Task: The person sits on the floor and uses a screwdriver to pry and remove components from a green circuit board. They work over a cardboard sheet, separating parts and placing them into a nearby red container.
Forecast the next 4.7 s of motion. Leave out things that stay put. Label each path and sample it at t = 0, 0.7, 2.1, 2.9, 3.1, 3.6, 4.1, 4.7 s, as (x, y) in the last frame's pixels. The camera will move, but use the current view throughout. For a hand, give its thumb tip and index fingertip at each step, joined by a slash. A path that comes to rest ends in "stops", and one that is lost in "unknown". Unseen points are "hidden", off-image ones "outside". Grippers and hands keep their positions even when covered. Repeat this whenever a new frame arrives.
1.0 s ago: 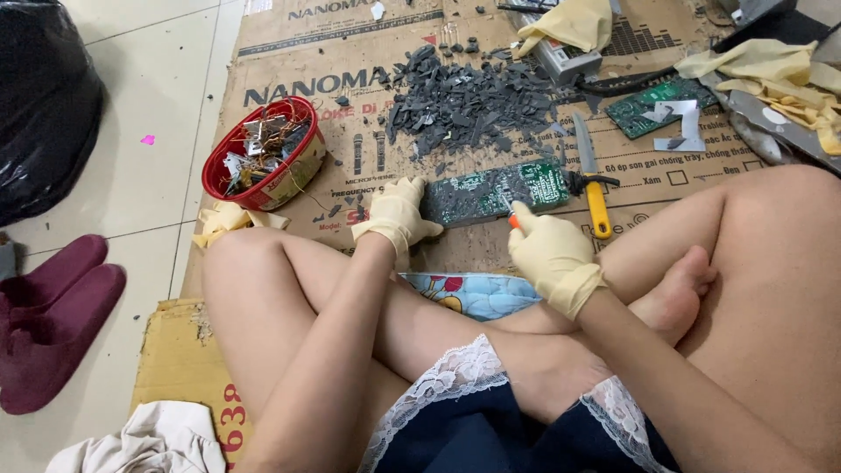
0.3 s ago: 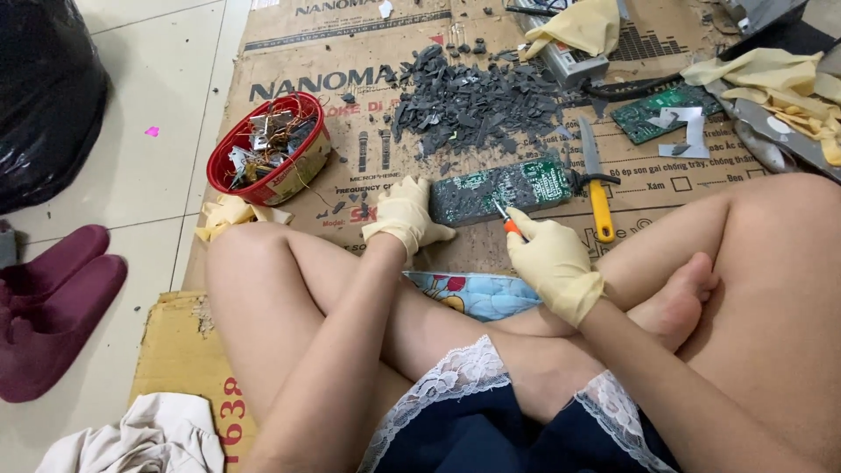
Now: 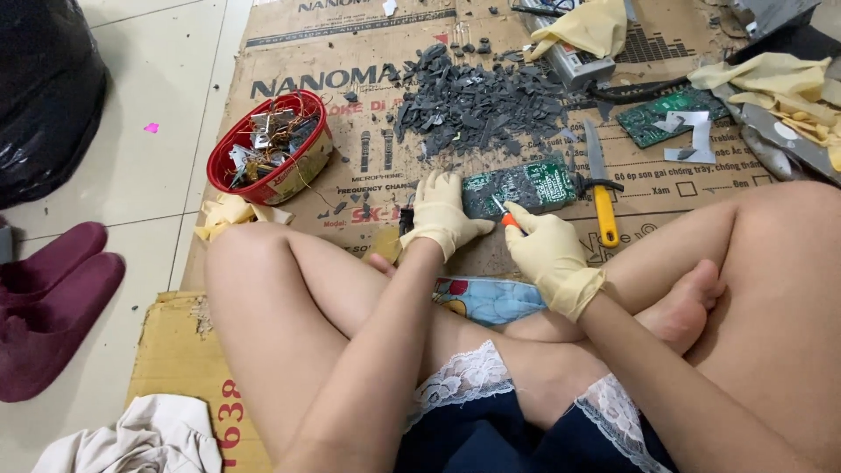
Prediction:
orange and blue screwdriver: (511, 222) (508, 212) (505, 210) (505, 219) (517, 224) (507, 224) (510, 223) (563, 221)
left hand: (498, 229)/(459, 176) (491, 220)/(456, 181) (492, 220)/(457, 185) (494, 221)/(458, 185) (495, 220)/(460, 184) (493, 215)/(456, 182) (492, 217)/(454, 181) (478, 249)/(462, 195)
right hand: (508, 232)/(506, 208) (511, 212)/(507, 200) (508, 211)/(508, 198) (505, 218)/(501, 212) (516, 207)/(509, 218) (507, 215)/(505, 209) (518, 205)/(511, 204) (538, 224)/(539, 227)

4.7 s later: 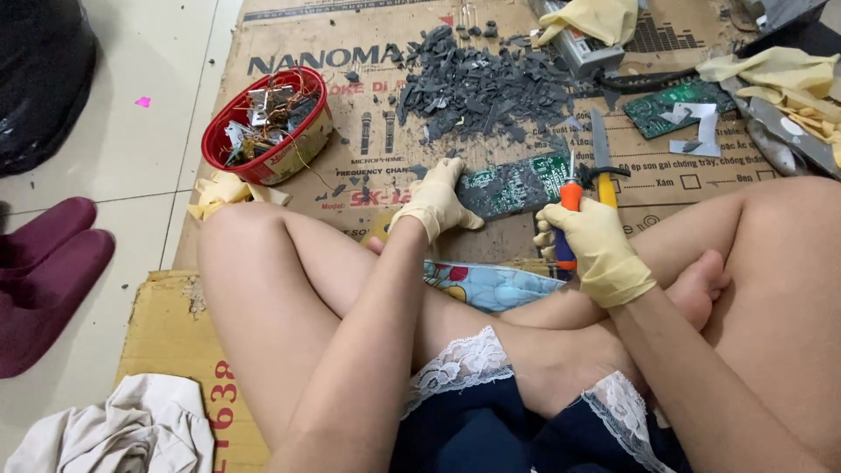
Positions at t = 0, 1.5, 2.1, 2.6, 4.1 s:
orange and blue screwdriver: (569, 208) (539, 216) (541, 211) (549, 226) (556, 217)
left hand: (479, 233)/(466, 177) (512, 155)/(490, 178) stops
right hand: (544, 210)/(544, 213) (540, 214)/(550, 191) (541, 212)/(548, 197) (551, 229)/(556, 219) (554, 222)/(558, 211)

